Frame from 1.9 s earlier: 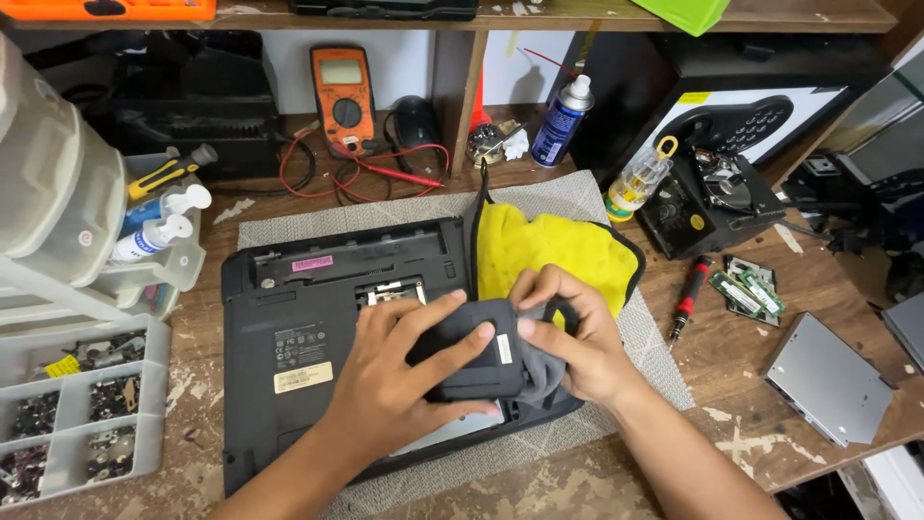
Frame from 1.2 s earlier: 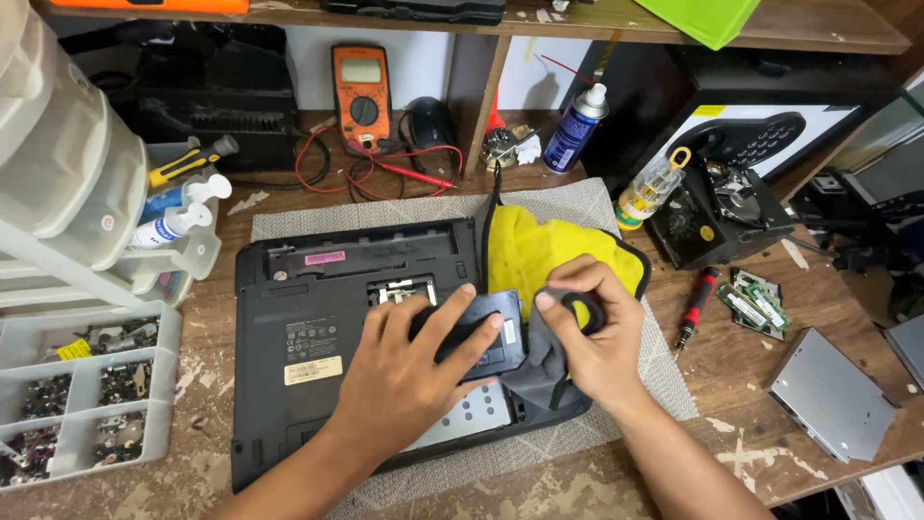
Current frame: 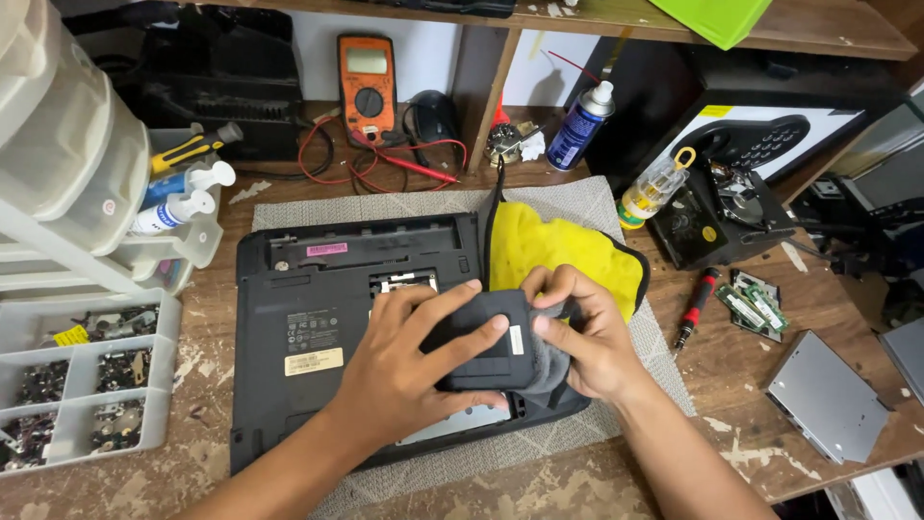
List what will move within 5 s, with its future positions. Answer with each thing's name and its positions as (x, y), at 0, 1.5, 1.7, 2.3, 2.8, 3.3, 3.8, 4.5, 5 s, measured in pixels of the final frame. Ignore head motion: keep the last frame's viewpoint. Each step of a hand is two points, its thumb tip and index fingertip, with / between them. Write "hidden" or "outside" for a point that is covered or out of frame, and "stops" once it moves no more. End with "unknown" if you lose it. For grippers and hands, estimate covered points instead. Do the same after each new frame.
black laptop cover panel: (474, 341) (472, 332) (461, 316) (481, 321) (482, 314) (507, 343) (491, 351) (502, 397) (485, 365)
left hand: (507, 404)/(500, 324) (501, 401)/(493, 316) (494, 385)/(477, 293) (487, 381)/(490, 297) (496, 394)/(488, 288) (501, 436)/(500, 300) (502, 442)/(470, 258) (494, 481)/(514, 316) (493, 457)/(481, 269)
right hand: (537, 324)/(549, 315) (531, 332)/(544, 324) (517, 357)/(531, 346) (554, 321)/(566, 307) (527, 326)/(547, 310) (556, 302)/(546, 260) (525, 392)/(515, 276) (552, 326)/(550, 317) (524, 360)/(542, 329)

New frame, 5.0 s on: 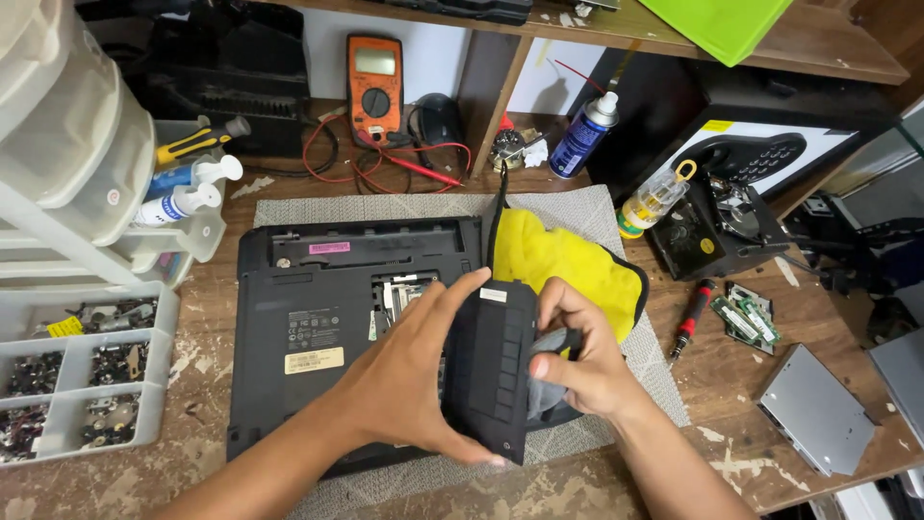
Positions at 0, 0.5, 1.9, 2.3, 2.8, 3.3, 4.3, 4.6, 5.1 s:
black laptop cover panel: (489, 368) (490, 360) (478, 335) (474, 316) (503, 306) (494, 351) (476, 348) (482, 365) (483, 349)
yellow and gray microfiber cloth: (563, 274) (564, 273) (567, 294) (560, 292) (568, 272) (573, 285) (574, 287) (573, 279) (574, 276)
left hand: (496, 461)/(487, 273) (499, 454)/(481, 266) (498, 425)/(450, 245) (501, 406)/(435, 235) (494, 404)/(442, 249) (505, 414)/(494, 292) (499, 415)/(472, 289) (500, 429)/(485, 307) (500, 410)/(478, 298)
right hand: (531, 365)/(547, 334) (533, 357)/(543, 327) (528, 440)/(530, 392) (525, 410)/(538, 362) (588, 346)/(580, 336) (575, 358)/(564, 355) (543, 400)/(558, 372) (559, 350)/(549, 322) (571, 331)/(571, 315)

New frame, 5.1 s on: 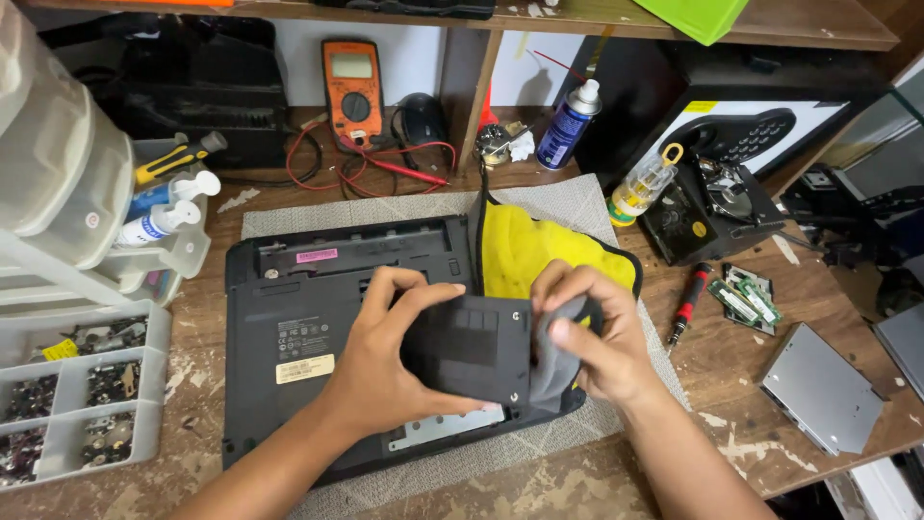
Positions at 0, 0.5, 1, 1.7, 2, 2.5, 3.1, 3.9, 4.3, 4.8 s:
black laptop cover panel: (466, 348) (454, 325) (456, 324) (494, 355) (483, 375) (470, 380) (476, 395) (476, 400) (471, 392) (463, 355)
left hand: (488, 408)/(458, 297) (485, 391)/(441, 270) (483, 383)/(449, 274) (480, 456)/(469, 269) (484, 482)/(484, 280) (485, 486)/(482, 288) (481, 486)/(495, 305) (476, 502)/(501, 308) (468, 505)/(484, 295) (487, 446)/(459, 265)
right hand: (551, 324)/(552, 309) (510, 392)/(499, 293) (514, 386)/(523, 290) (559, 308)/(552, 295) (528, 337)/(520, 313) (508, 362)/(491, 292) (515, 346)/(538, 333) (525, 327)/(525, 314) (488, 381)/(515, 355) (496, 429)/(524, 390)

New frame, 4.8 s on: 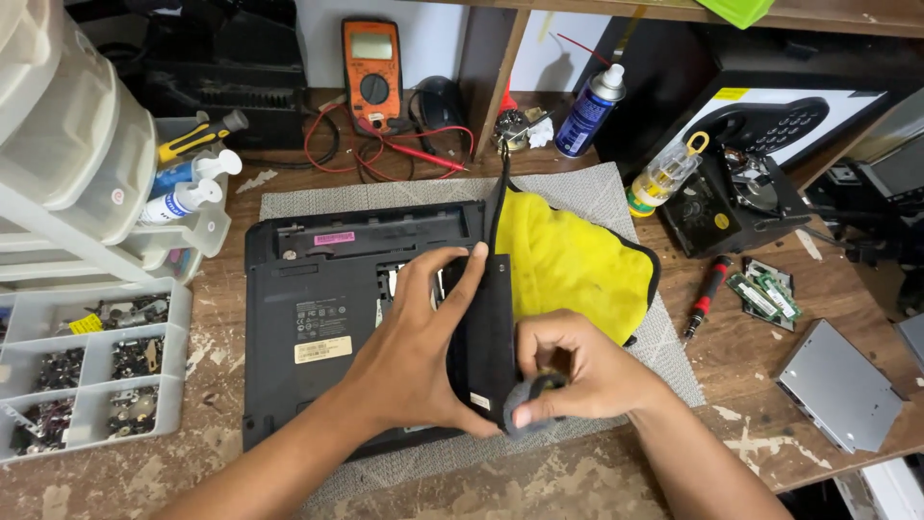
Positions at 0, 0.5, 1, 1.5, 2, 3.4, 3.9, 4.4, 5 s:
black laptop cover panel: (481, 341) (483, 341) (476, 316) (490, 369) (469, 341) (504, 353) (492, 323) (494, 333) (500, 355)
left hand: (502, 431)/(480, 251) (501, 429)/(482, 254) (503, 406)/(455, 231) (499, 459)/(503, 278) (481, 469)/(470, 244) (504, 394)/(500, 283) (504, 385)/(483, 257) (494, 388)/(496, 271) (503, 407)/(513, 289)
right hand: (513, 414)/(541, 377) (518, 361)/(551, 339) (517, 413)/(547, 368) (523, 352)/(553, 335) (528, 329)/(545, 310) (551, 428)/(513, 287) (583, 372)/(591, 349) (579, 357)/(581, 337) (580, 382)/(583, 360)

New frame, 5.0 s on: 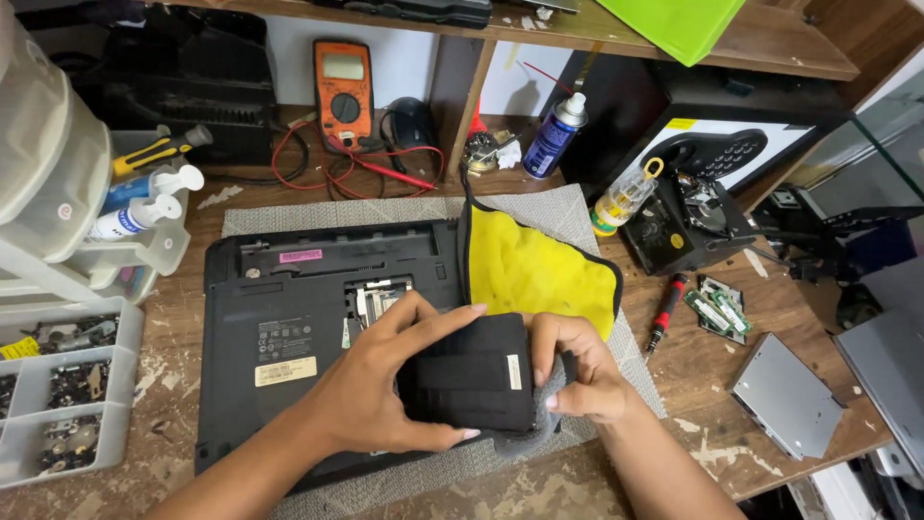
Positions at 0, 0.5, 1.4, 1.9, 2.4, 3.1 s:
black laptop cover panel: (466, 374) (476, 385) (469, 365) (468, 352) (447, 315) (443, 323)
yellow and gray microfiber cloth: (540, 286) (537, 283) (545, 278) (535, 271) (571, 281) (567, 286)
left hand: (469, 427)/(478, 307) (461, 432)/(491, 326) (467, 419)/(481, 309) (465, 405)/(469, 295) (453, 363)/(423, 270) (459, 352)/(440, 297)
right hand: (544, 399)/(547, 377) (548, 363)/(552, 342) (544, 363)/(547, 342) (563, 323)/(561, 311) (664, 229)/(671, 213) (653, 341)/(636, 266)

